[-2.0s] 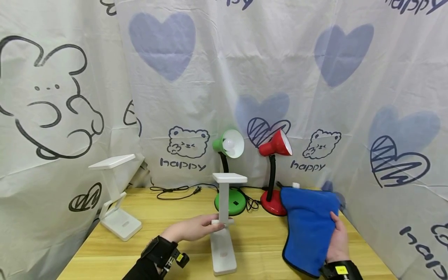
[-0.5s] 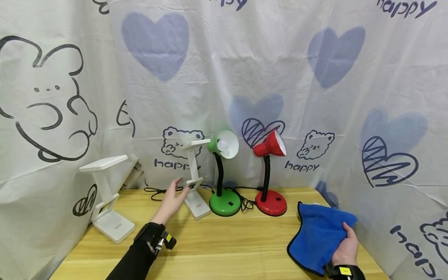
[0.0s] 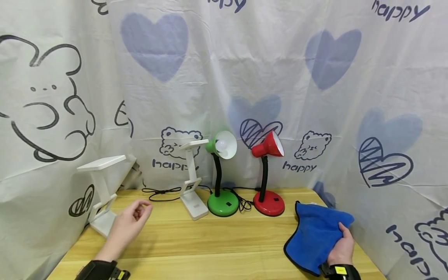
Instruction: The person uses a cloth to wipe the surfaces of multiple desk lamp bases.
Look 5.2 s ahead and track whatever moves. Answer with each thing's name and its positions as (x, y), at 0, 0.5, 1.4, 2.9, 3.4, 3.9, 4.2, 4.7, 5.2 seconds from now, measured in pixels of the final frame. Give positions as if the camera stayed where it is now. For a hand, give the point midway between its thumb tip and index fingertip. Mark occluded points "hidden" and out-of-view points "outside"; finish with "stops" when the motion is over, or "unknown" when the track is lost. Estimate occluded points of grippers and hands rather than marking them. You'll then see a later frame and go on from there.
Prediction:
white folding desk lamp: (106, 198) (106, 198) (106, 198) (197, 216) (226, 219) (231, 218) stops
blue cloth: (315, 235) (315, 235) (317, 237) hidden (313, 237) (303, 237) (279, 235) (237, 250) (229, 257)
left hand: (149, 205) (98, 197) (98, 201) (194, 222) (222, 225) (227, 219) stops

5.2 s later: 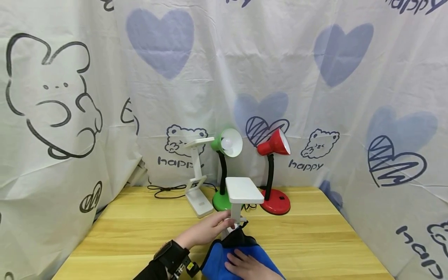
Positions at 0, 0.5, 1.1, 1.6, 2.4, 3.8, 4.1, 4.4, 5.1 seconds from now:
blue cloth: (234, 256) (224, 241) (223, 251) (222, 250) (222, 244) (221, 243) (226, 255) (223, 252) (222, 240)
right hand: (227, 274) (218, 245) (220, 264) (220, 261) (220, 252) (220, 250) (225, 269) (223, 262) (219, 243)

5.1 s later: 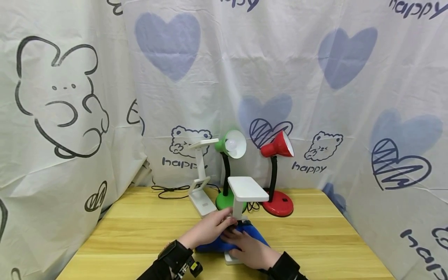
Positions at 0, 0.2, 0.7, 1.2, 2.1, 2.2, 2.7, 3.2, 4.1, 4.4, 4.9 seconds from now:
blue cloth: (225, 240) (226, 247) (242, 256) (247, 252) (254, 245) (255, 247) (257, 250) (256, 249) (256, 248) (258, 255) (257, 249)
right hand: (223, 244) (226, 256) (250, 267) unknown

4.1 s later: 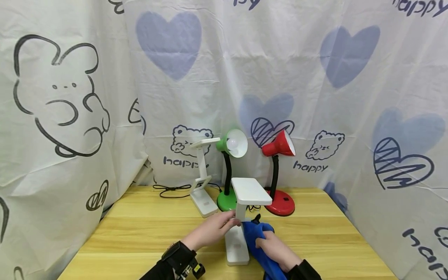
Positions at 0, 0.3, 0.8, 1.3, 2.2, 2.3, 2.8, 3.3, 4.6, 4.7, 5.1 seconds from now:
blue cloth: (258, 247) (259, 254) (259, 248) (259, 243) (259, 256) (259, 253) (260, 244) (257, 234) (231, 249) (231, 249) (242, 249)
right hand: (257, 245) (262, 260) (258, 243) (249, 230) (264, 263) (263, 258) (253, 231) (246, 241) (226, 264) (226, 263) (243, 263)

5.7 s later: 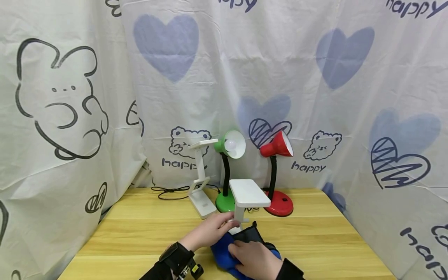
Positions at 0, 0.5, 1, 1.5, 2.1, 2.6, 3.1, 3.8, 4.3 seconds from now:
blue cloth: (235, 249) (229, 250) (244, 248) (234, 248) (238, 248) (243, 247) (231, 248) (262, 244) (269, 241)
right hand: (232, 263) (226, 263) (244, 263) (229, 263) (237, 263) (241, 263) (227, 264) (256, 255) (263, 234)

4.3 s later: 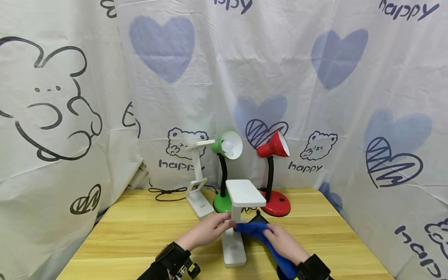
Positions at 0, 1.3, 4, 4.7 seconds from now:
blue cloth: (266, 241) (247, 230) (248, 230) (260, 247)
right hand: (260, 234) (227, 202) (233, 203) (246, 235)

